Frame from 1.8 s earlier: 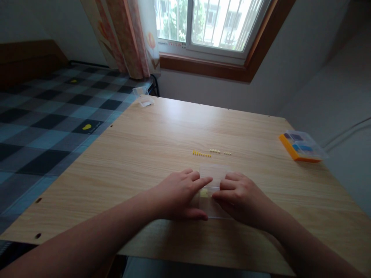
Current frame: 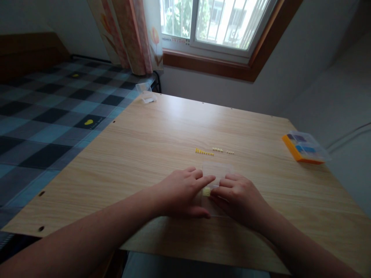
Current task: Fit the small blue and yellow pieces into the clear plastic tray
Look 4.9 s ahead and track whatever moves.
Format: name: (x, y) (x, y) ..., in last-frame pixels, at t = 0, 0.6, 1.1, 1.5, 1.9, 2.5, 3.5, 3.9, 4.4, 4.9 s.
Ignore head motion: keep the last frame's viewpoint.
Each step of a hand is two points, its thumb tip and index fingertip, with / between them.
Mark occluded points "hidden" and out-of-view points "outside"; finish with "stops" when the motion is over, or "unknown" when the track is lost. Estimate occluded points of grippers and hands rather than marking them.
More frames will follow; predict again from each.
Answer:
right hand: (213, 195)/(217, 202) (213, 194)/(220, 203) (217, 197)/(218, 205) (211, 206)/(216, 213) (209, 203)/(217, 211) (230, 177)/(224, 176) (213, 146)/(211, 148) (211, 145)/(210, 147) (240, 171)/(238, 174) (223, 203)/(220, 207)

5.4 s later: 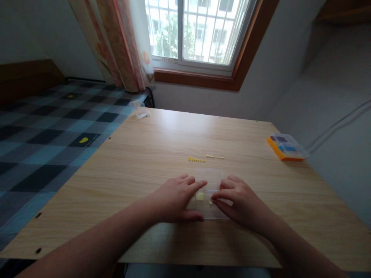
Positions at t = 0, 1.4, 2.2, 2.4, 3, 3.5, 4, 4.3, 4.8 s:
small pale yellow piece: (211, 202) (205, 196) (203, 193) stops
small pale yellow piece: (208, 156) (208, 156) (208, 156) (208, 156) (208, 155) (216, 202) (210, 203) (207, 196) (208, 194)
right hand: (216, 200)/(213, 205) (213, 198)/(208, 203) (218, 153)/(215, 154) (210, 153)/(208, 152) (211, 154)/(209, 154) (220, 201)/(219, 207) (215, 202)/(220, 209) (214, 197)/(219, 204) (217, 198)/(221, 204)

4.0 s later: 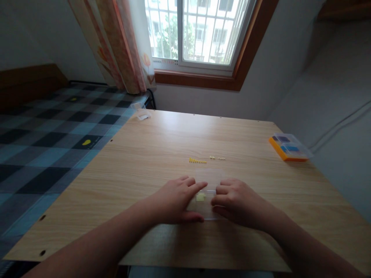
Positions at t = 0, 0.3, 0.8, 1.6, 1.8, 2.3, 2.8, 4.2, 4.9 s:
small pale yellow piece: (212, 205) (208, 197) (210, 196) (207, 196) (206, 196) (206, 196) (205, 193) stops
left hand: (200, 221)/(206, 186) (200, 221)/(206, 186) (201, 221)/(206, 186) (201, 222)/(206, 186) (200, 221)/(206, 186) (197, 218)/(204, 196) (199, 216)/(198, 208) (197, 214)/(203, 205) (197, 213)/(203, 187)
right hand: (216, 204)/(222, 211) (216, 199)/(221, 206) (218, 200)/(223, 206) (215, 199)/(218, 205) (213, 199)/(216, 206) (213, 197)/(216, 205) stops

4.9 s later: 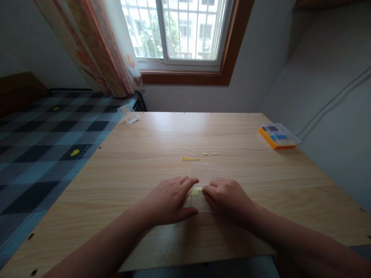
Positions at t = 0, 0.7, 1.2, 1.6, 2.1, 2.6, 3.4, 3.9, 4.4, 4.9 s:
small pale yellow piece: (207, 154) (207, 154) (206, 153) (207, 154) (207, 172) (207, 198) (203, 198) (199, 197) stops
left hand: (194, 211)/(198, 185) (194, 213)/(195, 191) (195, 214)/(192, 193) (195, 211)/(188, 194) (192, 212)/(183, 203) (194, 215)/(196, 192) (194, 217)/(196, 193) (194, 217)/(197, 192) (195, 217)/(197, 192) (193, 215)/(193, 208)
right hand: (208, 193)/(211, 199) (226, 153)/(222, 154) (210, 153)/(208, 152) (208, 156)/(207, 156) (231, 155)/(229, 156) (214, 198)/(214, 205) (210, 198)/(213, 205) (207, 199)/(209, 205) (207, 200)/(206, 205) (207, 197)/(211, 205)

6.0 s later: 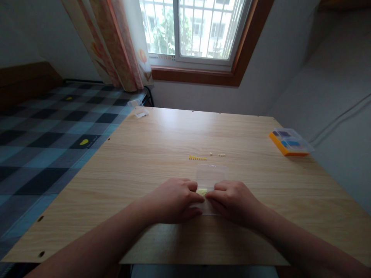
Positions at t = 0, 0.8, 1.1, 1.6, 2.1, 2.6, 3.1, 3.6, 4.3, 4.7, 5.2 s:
left hand: (197, 212)/(198, 207) (198, 212)/(199, 205) (197, 212)/(199, 199) (197, 212)/(201, 198) (197, 212)/(195, 200) stops
right hand: (213, 198)/(217, 205) (213, 197)/(215, 205) (212, 197)/(215, 204) (212, 197)/(214, 204) (212, 197)/(212, 203) (212, 198)/(212, 203) (211, 198)/(211, 203) (211, 198)/(212, 203) (212, 198)/(211, 202) (212, 198)/(210, 201) (216, 199)/(214, 205)

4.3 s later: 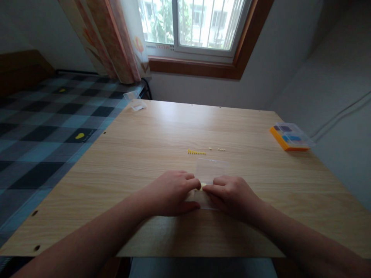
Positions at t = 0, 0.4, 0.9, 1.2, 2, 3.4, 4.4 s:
left hand: (195, 205)/(194, 195) (195, 205)/(194, 194) (195, 207)/(194, 196) (194, 206)/(194, 199) (196, 206)/(195, 202) (196, 205)/(189, 203) (196, 203)/(196, 202)

